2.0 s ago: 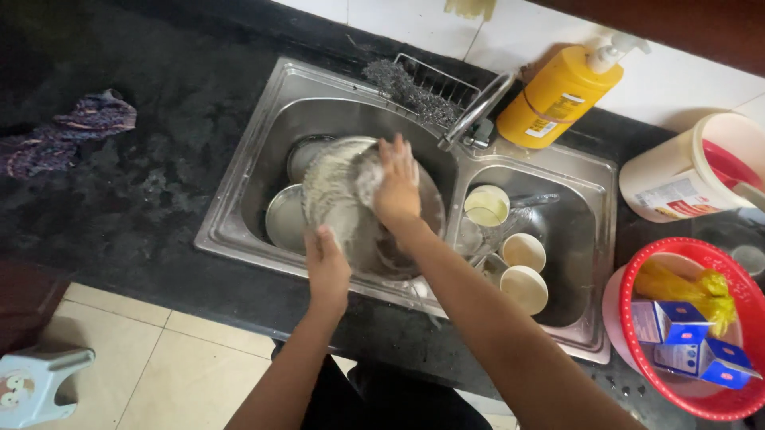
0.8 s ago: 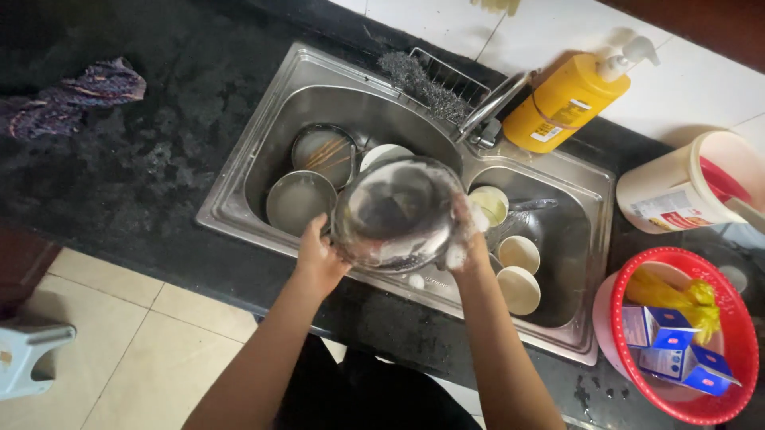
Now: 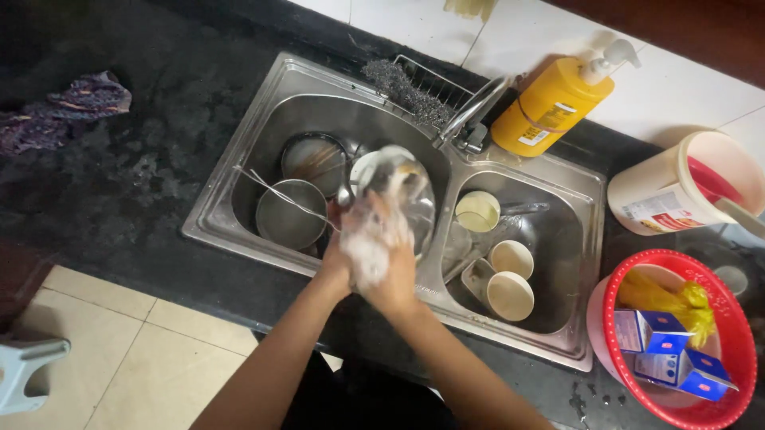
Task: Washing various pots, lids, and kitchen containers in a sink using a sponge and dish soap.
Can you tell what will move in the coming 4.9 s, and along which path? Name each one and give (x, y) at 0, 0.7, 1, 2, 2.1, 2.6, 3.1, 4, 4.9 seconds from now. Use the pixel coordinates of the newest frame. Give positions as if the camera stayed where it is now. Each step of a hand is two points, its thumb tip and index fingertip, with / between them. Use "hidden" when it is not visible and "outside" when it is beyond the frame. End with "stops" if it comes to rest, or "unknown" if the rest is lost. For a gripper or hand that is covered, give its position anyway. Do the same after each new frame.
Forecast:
steel pot lid with wire: (392, 215) (370, 227) (352, 247) (352, 210) (359, 219) (354, 186) (368, 197) (376, 180) (380, 175)
soapy dish sponge: (368, 253) (412, 156) (361, 167) (353, 205) (383, 172) (377, 246) (423, 293) stops
left hand: (345, 217)/(357, 208) (344, 220)/(343, 233) (334, 209)/(343, 226) (310, 206)/(324, 229) (323, 207)/(331, 235) (311, 186)/(323, 178) (348, 180)/(352, 173) (400, 161)/(390, 164) (395, 203)/(399, 181)
right hand: (354, 242)/(360, 208) (404, 148)/(393, 145) (350, 174)/(349, 163) (347, 209)/(367, 193) (375, 180)/(383, 173) (367, 247)/(393, 224) (446, 250)/(437, 231) (457, 152)/(465, 138) (396, 155)/(395, 130)

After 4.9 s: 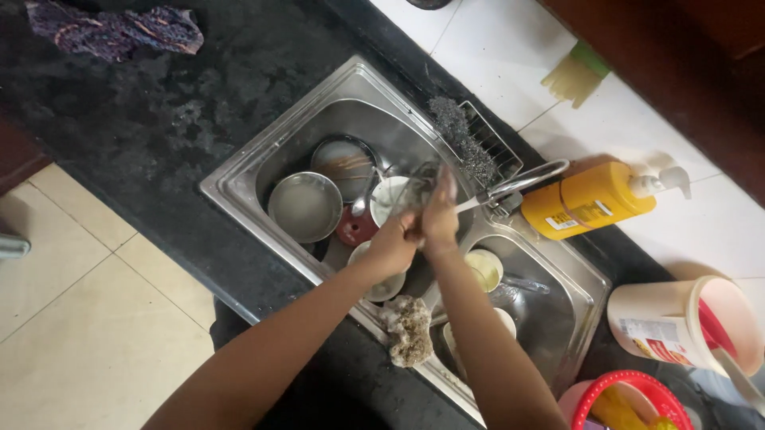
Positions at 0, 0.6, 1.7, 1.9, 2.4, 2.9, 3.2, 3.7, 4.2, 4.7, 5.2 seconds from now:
steel pot lid with wire: (417, 205) (417, 210) (394, 183) (395, 177) (407, 191) (380, 191) (378, 199) (367, 202) (363, 199) (348, 195) (379, 223)
steel wool scrubber: (475, 158) (475, 158) (475, 158) (475, 158) (475, 158) (475, 158) (475, 158) (487, 140) (433, 194) (452, 216) (421, 198)
steel wool scrubber: (448, 117) (448, 117) (448, 117) (448, 117) (448, 117) (448, 117) (448, 117) (476, 104) (423, 171) (450, 228) hidden
left hand: (422, 237)/(433, 218) (404, 230)/(412, 214) (344, 182)/(353, 175) (331, 177)/(344, 170) (336, 188)/(346, 188) (314, 184)/(318, 182) (327, 177)/(339, 179) (314, 186)/(327, 184) (327, 202)/(339, 191) (309, 197)/(318, 191) (341, 223)/(343, 215)
right hand: (436, 192)/(445, 169) (457, 171)/(452, 159) (465, 173)/(452, 184) (464, 182)/(442, 176) (472, 203)/(458, 200) (440, 195)/(431, 196) (434, 206)/(425, 214) (479, 153)/(498, 129) (428, 192)/(450, 174) (476, 194)/(450, 193) (419, 177)/(426, 185)

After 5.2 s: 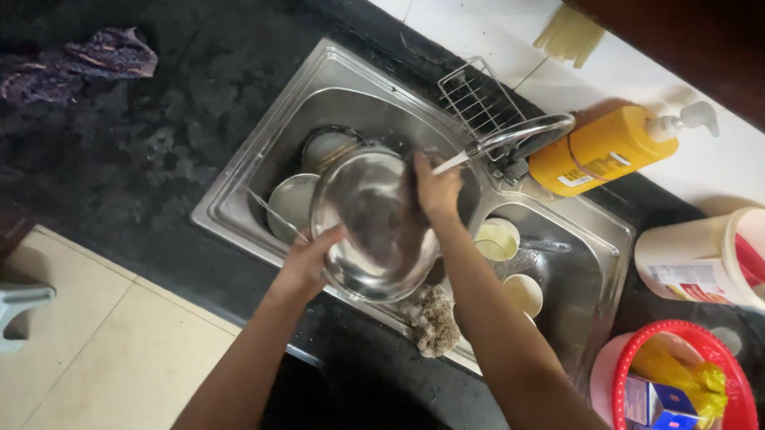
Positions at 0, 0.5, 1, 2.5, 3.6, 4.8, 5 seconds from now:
steel pot lid with wire: (374, 223) (365, 212) (364, 193) (371, 203) (373, 213) (376, 185) (345, 182)
steel wool scrubber: (415, 185) (413, 192) (433, 185) (394, 168) (406, 163) (444, 135) (469, 107)
left hand: (334, 233)/(336, 222) (336, 228)/(339, 219) (305, 219)/(312, 215) (362, 184)/(367, 194) (358, 190)/(361, 197) (331, 178)/(346, 188) (277, 179)/(292, 192)
right hand: (407, 166)/(417, 172) (419, 179)/(417, 174) (438, 143)/(441, 147) (408, 171)/(403, 167) (407, 154)/(404, 161) (440, 125)/(447, 120) (458, 124)/(474, 93)

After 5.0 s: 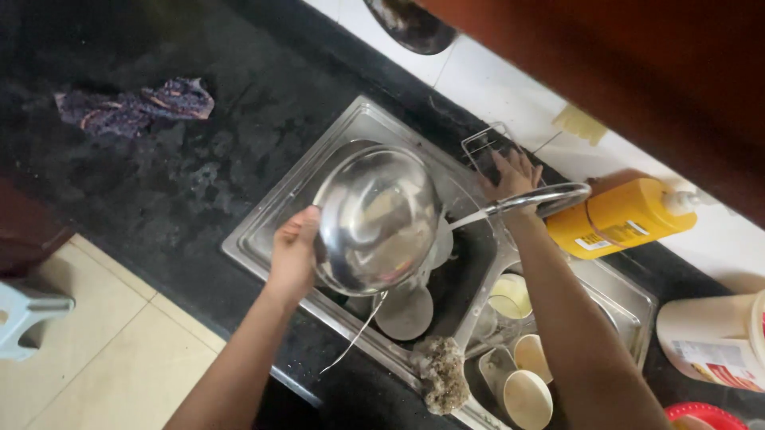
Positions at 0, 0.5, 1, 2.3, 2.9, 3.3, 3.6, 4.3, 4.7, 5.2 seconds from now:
steel pot lid with wire: (374, 220) (302, 225) (279, 226) (383, 244) (426, 255) (385, 225) (368, 246) (412, 254) (417, 273) (418, 282)
steel wool scrubber: hidden hidden hidden (460, 242) hidden hidden hidden (459, 251) (450, 257) (449, 250)
left hand: (314, 212)/(326, 224) (252, 212)/(268, 229) (231, 216)/(251, 220) (362, 216)/(360, 227) (418, 229)/(415, 232) (379, 213)/(372, 221) (360, 232)/(356, 240) (402, 236)/(400, 236) (423, 239)/(415, 241) (424, 251)/(421, 254)
right hand: (480, 178)/(496, 152) (407, 240)/(402, 236) (380, 239)/(375, 240) (457, 243)/(475, 228) (457, 258)/(471, 235) (435, 284)/(434, 283) (423, 269)/(417, 280) (472, 269)/(466, 279) (444, 268)/(449, 250) (449, 232)/(466, 225)

